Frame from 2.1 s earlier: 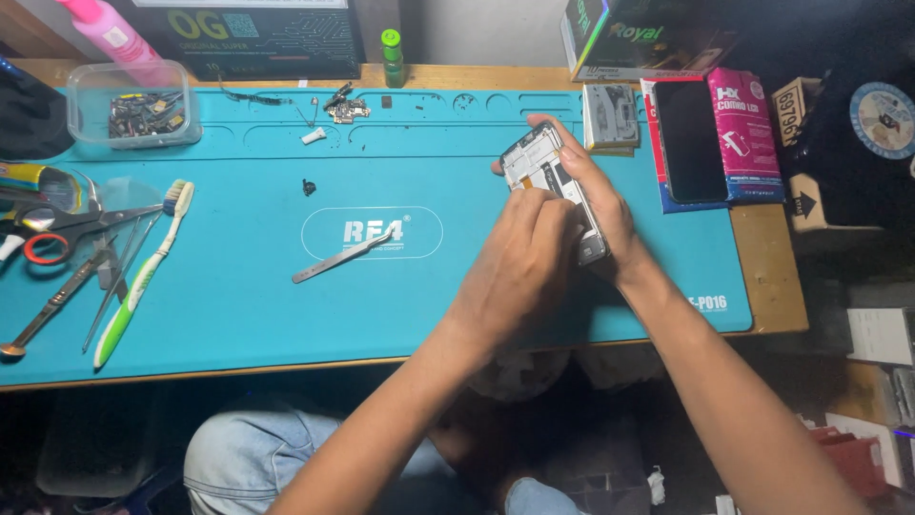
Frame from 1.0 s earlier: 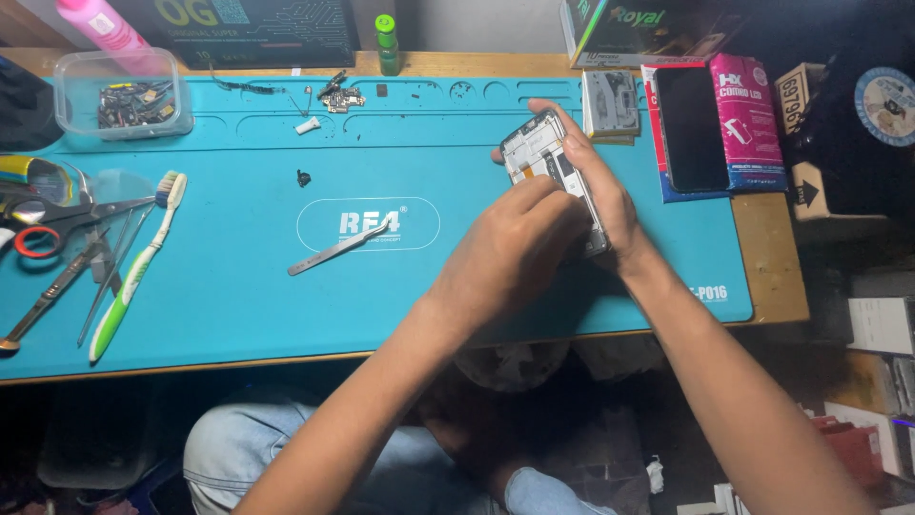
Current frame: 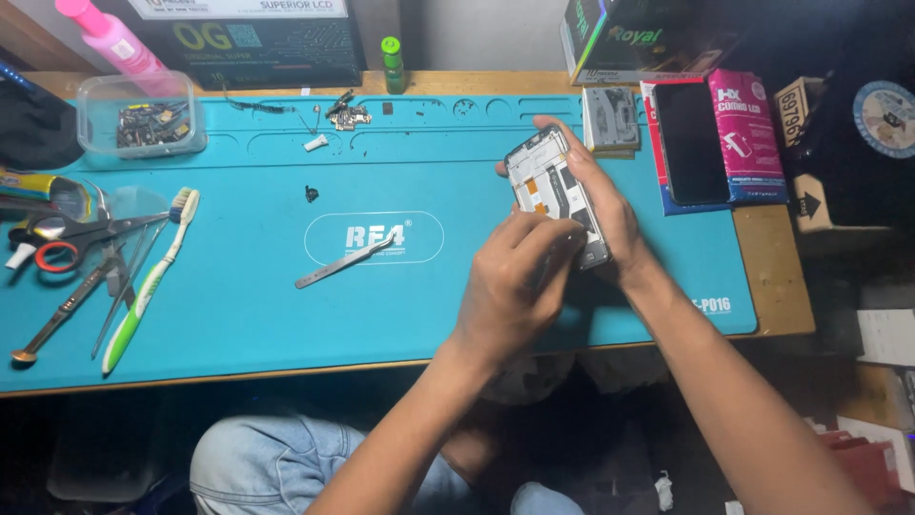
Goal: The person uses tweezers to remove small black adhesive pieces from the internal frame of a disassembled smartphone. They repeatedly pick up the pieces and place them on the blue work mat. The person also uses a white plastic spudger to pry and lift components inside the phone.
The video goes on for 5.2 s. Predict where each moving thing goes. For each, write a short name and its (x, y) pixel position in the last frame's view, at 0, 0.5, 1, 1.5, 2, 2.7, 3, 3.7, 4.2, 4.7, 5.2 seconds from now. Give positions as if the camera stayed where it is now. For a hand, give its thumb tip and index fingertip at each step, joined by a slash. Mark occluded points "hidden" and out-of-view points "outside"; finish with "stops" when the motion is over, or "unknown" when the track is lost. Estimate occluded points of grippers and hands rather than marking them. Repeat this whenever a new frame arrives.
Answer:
disassembled smartphone: (556, 196) (553, 187) (553, 190) (555, 190) (556, 190) (558, 189) (567, 216) (561, 224) (560, 223) (561, 219) (556, 212)
small black adhesive clump: (310, 193) (310, 193) (310, 193) (310, 193) (310, 193) (310, 193) (310, 193) (328, 201) (340, 207) (331, 199) (332, 207)
left hand: (570, 242)/(581, 231) (567, 234)/(576, 234) (568, 219)/(571, 219) (584, 230)/(574, 224) (579, 214)/(570, 221) (558, 188)/(556, 195) (394, 143)/(396, 147) (305, 197)/(306, 203) (342, 210)/(331, 187) (331, 206)/(329, 203) (334, 217)/(328, 213)
right hand: (567, 151)/(535, 116) (564, 150)/(534, 115) (564, 154)/(538, 116) (566, 150)/(540, 110) (569, 147)/(538, 109) (561, 146)/(532, 111) (571, 167)/(527, 130) (568, 180)/(531, 142) (569, 180)/(532, 143) (575, 175)/(543, 142) (576, 165)/(544, 143)

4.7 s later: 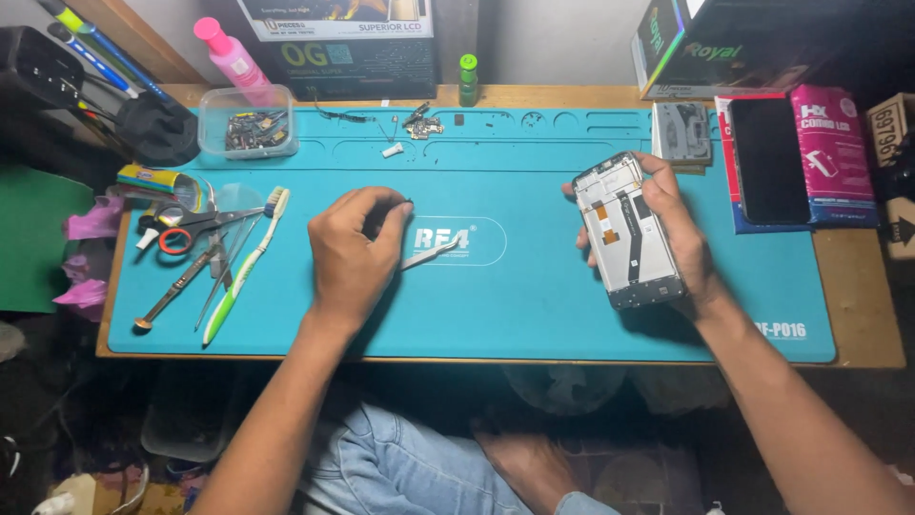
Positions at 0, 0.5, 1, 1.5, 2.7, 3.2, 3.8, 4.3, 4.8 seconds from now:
disassembled smartphone: (628, 230) (622, 223) (615, 216) (601, 208) (643, 177) (634, 184) (636, 186) (634, 185) (620, 188)
curved metal tweezers: (425, 256) (425, 256) (527, 231) (563, 224) (551, 250) (542, 245) stops
left hand: (405, 208)/(403, 206) (408, 218)/(404, 214) (528, 233)/(532, 220) (576, 226)/(569, 223) (589, 257)/(607, 239) (588, 245)/(607, 237) (594, 252)/(606, 239) (580, 246)/(608, 242) (595, 253)/(608, 244)
right hand: (645, 188)/(612, 155) (648, 178)/(613, 156) (633, 184)/(589, 156) (664, 184)/(602, 171) (606, 193)/(685, 121) (603, 191)/(672, 125) (602, 193)/(669, 132) (603, 194)/(661, 129) (604, 191)/(632, 132)

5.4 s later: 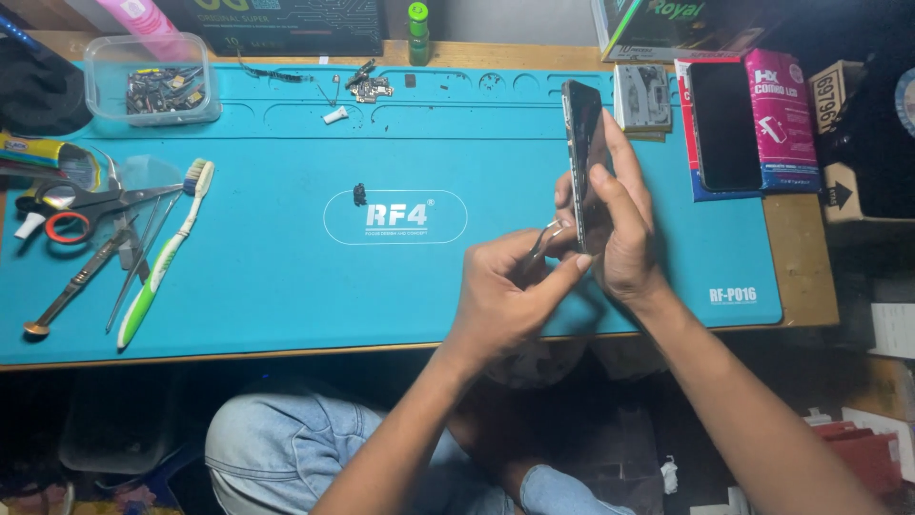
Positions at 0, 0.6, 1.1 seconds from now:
curved metal tweezers: (533, 255) (486, 218) (466, 207)
left hand: (592, 259)/(587, 232) (516, 224)/(537, 214) (486, 202)/(514, 190)
right hand: (595, 169)/(599, 112) (637, 154)/(565, 131) (592, 189)/(630, 136)

